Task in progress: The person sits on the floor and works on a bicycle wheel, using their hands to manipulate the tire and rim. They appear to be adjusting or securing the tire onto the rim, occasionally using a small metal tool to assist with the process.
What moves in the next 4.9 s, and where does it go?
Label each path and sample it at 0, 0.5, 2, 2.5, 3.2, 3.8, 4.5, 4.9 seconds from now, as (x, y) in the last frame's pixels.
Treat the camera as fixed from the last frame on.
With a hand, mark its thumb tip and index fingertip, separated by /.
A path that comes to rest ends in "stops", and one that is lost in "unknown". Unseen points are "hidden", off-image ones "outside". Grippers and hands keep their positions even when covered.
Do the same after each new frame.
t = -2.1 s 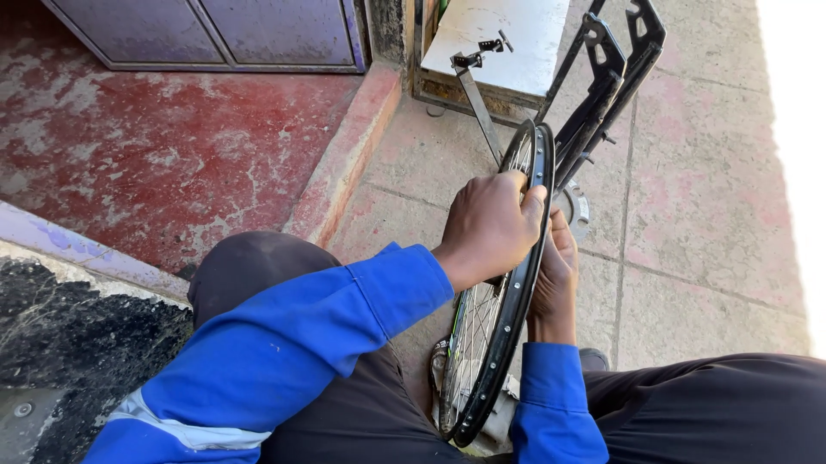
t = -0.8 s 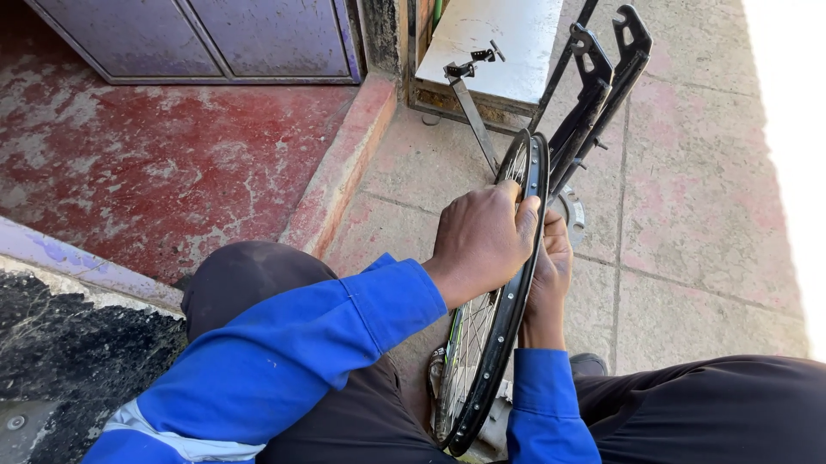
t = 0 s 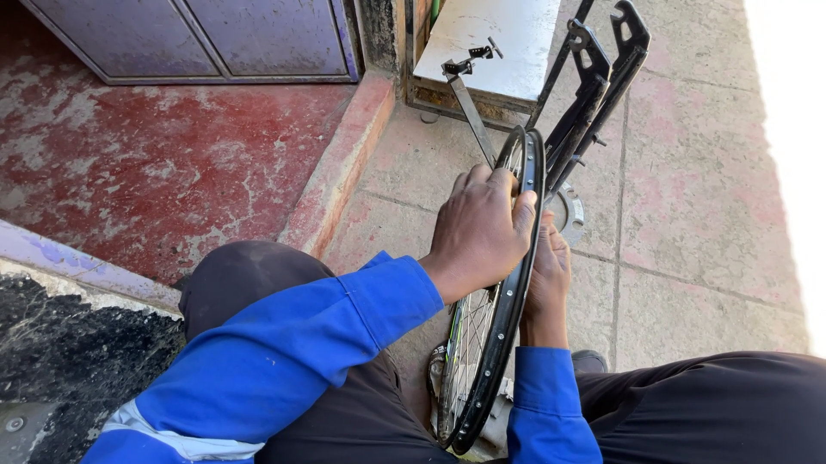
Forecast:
black-rimmed bicycle wheel: (497, 294) (498, 295) (497, 289) (497, 281) (488, 273) stops
small metal spoke wrench: hidden hidden hidden hidden hidden (515, 227) (511, 252) hidden
left hand: (526, 197)/(510, 197) (529, 197)/(515, 199) (529, 193)/(513, 195) (528, 185)/(512, 191) (516, 175)/(504, 184) (511, 167)/(500, 177) stops
right hand: (549, 223)/(526, 232) (535, 225)/(525, 229) (536, 232)/(523, 210) (549, 207)/(524, 230) (515, 213)/(509, 224) (526, 235)/(499, 226) stops

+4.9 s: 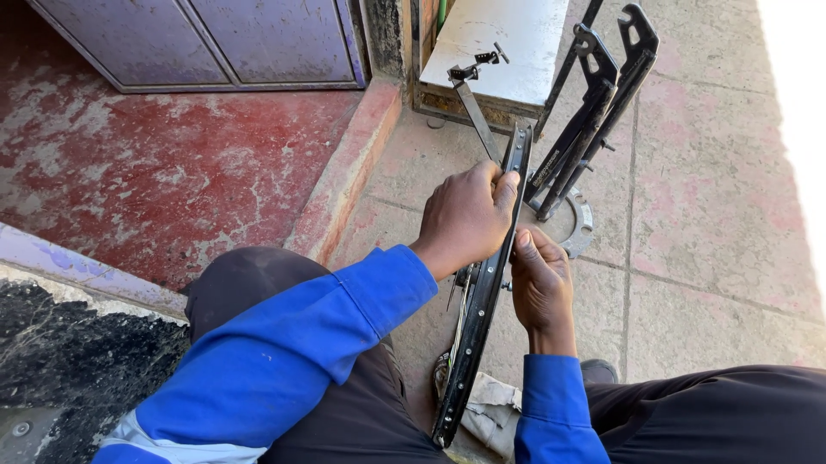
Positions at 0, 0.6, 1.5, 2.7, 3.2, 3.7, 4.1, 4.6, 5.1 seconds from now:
black-rimmed bicycle wheel: (484, 284) (489, 290) (494, 285) (502, 290) (505, 297) (483, 304) (489, 307) (491, 307) (496, 314)
small metal spoke wrench: hidden hidden (565, 217) (574, 210) (573, 209) (506, 250) hidden hidden hidden
left hand: (509, 176)/(501, 188) (518, 182)/(511, 202) (503, 227)/(513, 195) (512, 248)/(505, 257) (544, 280)/(501, 326) (486, 214)/(480, 250) (489, 223)/(474, 255) (488, 226)/(474, 260) (510, 234)/(492, 230)
right hand: (523, 242)/(503, 230) (530, 235)/(507, 240) (542, 216)/(531, 211) (568, 213)/(541, 202) (557, 212)/(566, 215) (486, 242)/(494, 214) (488, 238)/(484, 227) (500, 246)/(501, 218) (509, 242)/(492, 231)

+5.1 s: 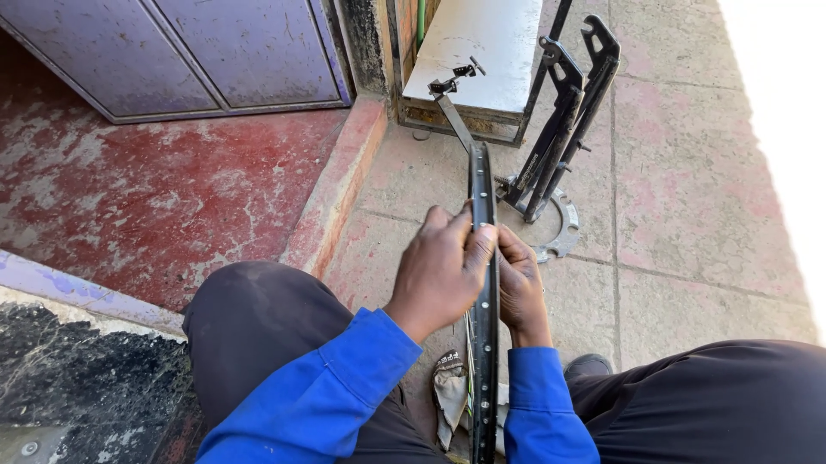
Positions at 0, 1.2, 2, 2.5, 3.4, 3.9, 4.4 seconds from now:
left hand: (490, 234)/(474, 231) (507, 269)/(475, 212) (509, 268)/(473, 202) (511, 269)/(479, 213) stops
right hand: (492, 242)/(476, 232) (508, 243)/(491, 239) (498, 254)/(489, 228) (515, 228)/(495, 232) (504, 234)/(494, 221) (516, 238)/(491, 224) (524, 230)/(492, 228)

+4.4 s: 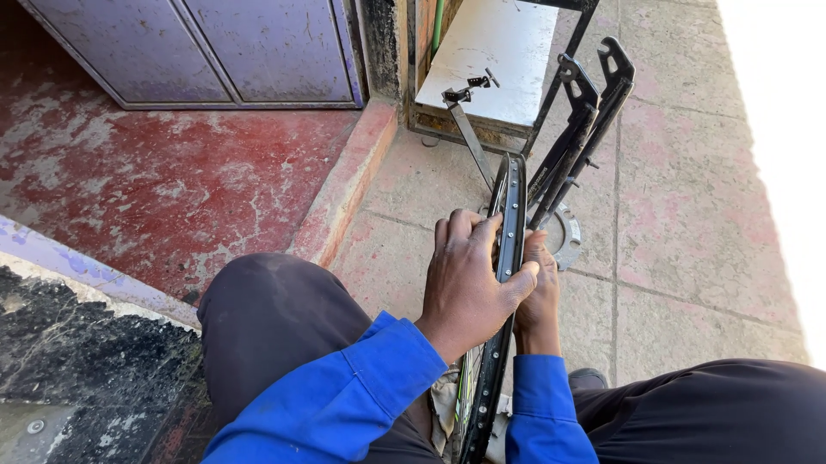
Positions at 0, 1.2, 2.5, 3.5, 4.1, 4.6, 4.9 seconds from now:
left hand: (530, 270)/(498, 221) (529, 264)/(497, 218) (531, 267)/(499, 213) (531, 266)/(503, 282) (527, 274)/(498, 266) (526, 271)/(493, 250) (520, 272)/(482, 219)
right hand: (537, 239)/(505, 235) (532, 247)/(505, 240) (542, 233)/(522, 258) (537, 235)/(512, 243) (535, 229)/(516, 245) (519, 237)/(502, 236) (501, 242)/(502, 221)

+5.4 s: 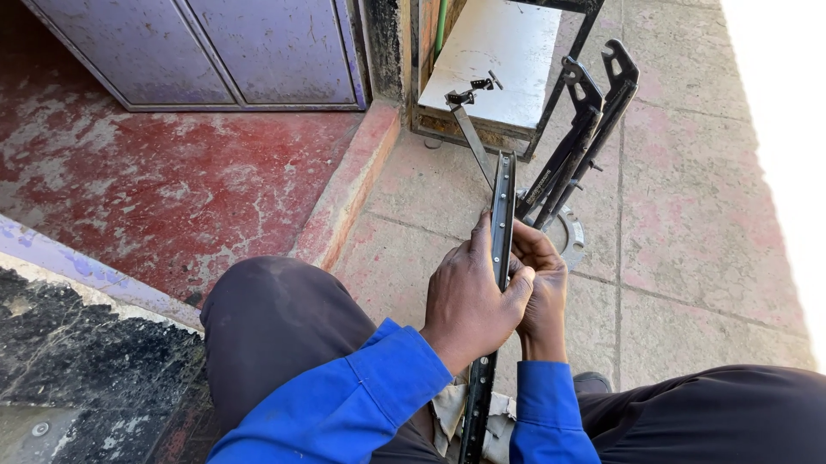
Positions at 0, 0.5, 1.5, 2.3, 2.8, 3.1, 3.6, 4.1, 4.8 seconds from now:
left hand: (526, 276)/(487, 217) (526, 271)/(491, 218) (537, 279)/(510, 240) (527, 272)/(498, 219) (531, 274)/(504, 221) (530, 271)/(502, 220) (528, 269)/(499, 219) (527, 271)/(499, 221) (534, 291)/(508, 263)
right hand: (506, 247)/(510, 224) (513, 244)/(506, 237) (530, 251)/(525, 230) (539, 236)/(506, 238) (530, 235)/(520, 244) (533, 243)/(511, 238) (533, 247)/(511, 233) (534, 245)/(510, 241) (533, 236)/(517, 241)

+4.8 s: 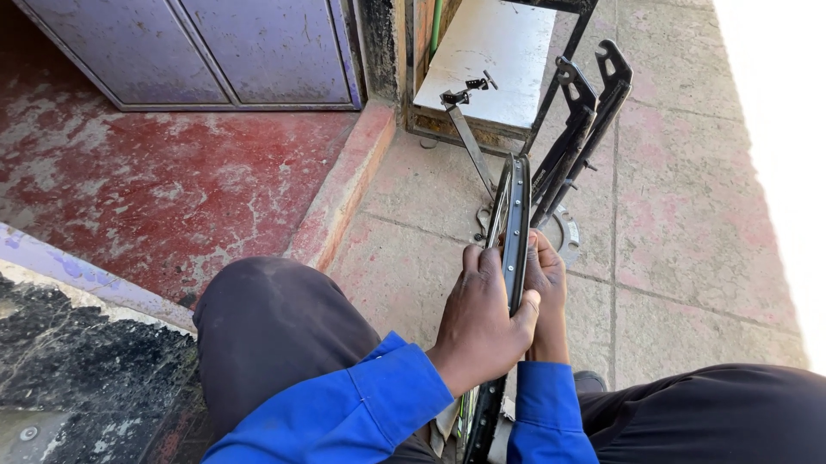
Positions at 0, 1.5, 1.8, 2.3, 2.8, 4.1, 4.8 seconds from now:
left hand: (531, 294)/(506, 266) (514, 268)/(485, 231) (516, 266)/(485, 227) (517, 268)/(488, 231) (522, 275)/(494, 231) stops
right hand: (530, 240)/(515, 245) (504, 252)/(489, 257) (509, 256)/(494, 247) (518, 256)/(502, 245) (516, 254)/(501, 237) (518, 247)/(512, 249) (514, 246)/(506, 247)

